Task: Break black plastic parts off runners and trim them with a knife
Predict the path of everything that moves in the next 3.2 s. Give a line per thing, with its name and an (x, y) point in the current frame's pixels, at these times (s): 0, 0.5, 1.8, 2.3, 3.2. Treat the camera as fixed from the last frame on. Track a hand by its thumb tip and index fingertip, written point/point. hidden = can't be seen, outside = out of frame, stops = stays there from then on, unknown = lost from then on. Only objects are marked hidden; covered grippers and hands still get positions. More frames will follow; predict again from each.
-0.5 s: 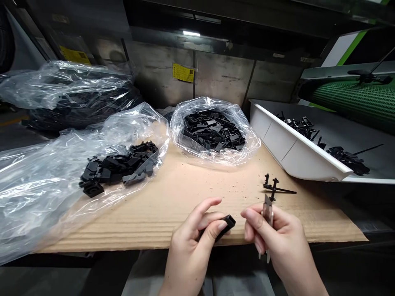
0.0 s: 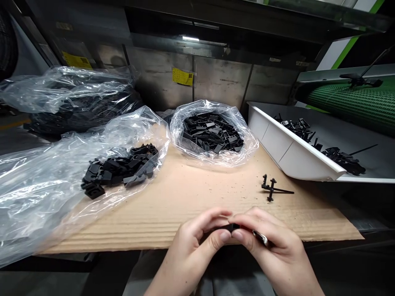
small black plastic part: (230, 228) (224, 221) (226, 222) (225, 220) hidden
silver trimming knife: (260, 238) (253, 221) (245, 233) (266, 244) (260, 217)
left hand: (230, 231)/(238, 217) (227, 226)/(233, 216) (225, 226)/(236, 214) (223, 225)/(233, 214) (220, 151)/(224, 130)
right hand: (232, 233)/(223, 231) (260, 235)/(246, 216) (253, 246)/(240, 238) (258, 220)/(253, 235) (260, 216)/(245, 207)

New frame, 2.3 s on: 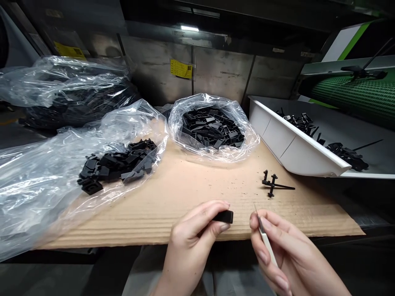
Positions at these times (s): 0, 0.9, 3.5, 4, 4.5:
silver trimming knife: (266, 241) (260, 213) outside (196, 194) (277, 173)
black runner with molded parts: (360, 72) (360, 72) (352, 63) (211, 201) (235, 181)
left hand: (222, 222)/(233, 211) (219, 146)/(224, 125) unknown
right hand: (258, 217)/(253, 232) (260, 212)/(245, 204) (359, 35)/(368, 26) (206, 186)/(198, 191) (259, 178)/(268, 198)

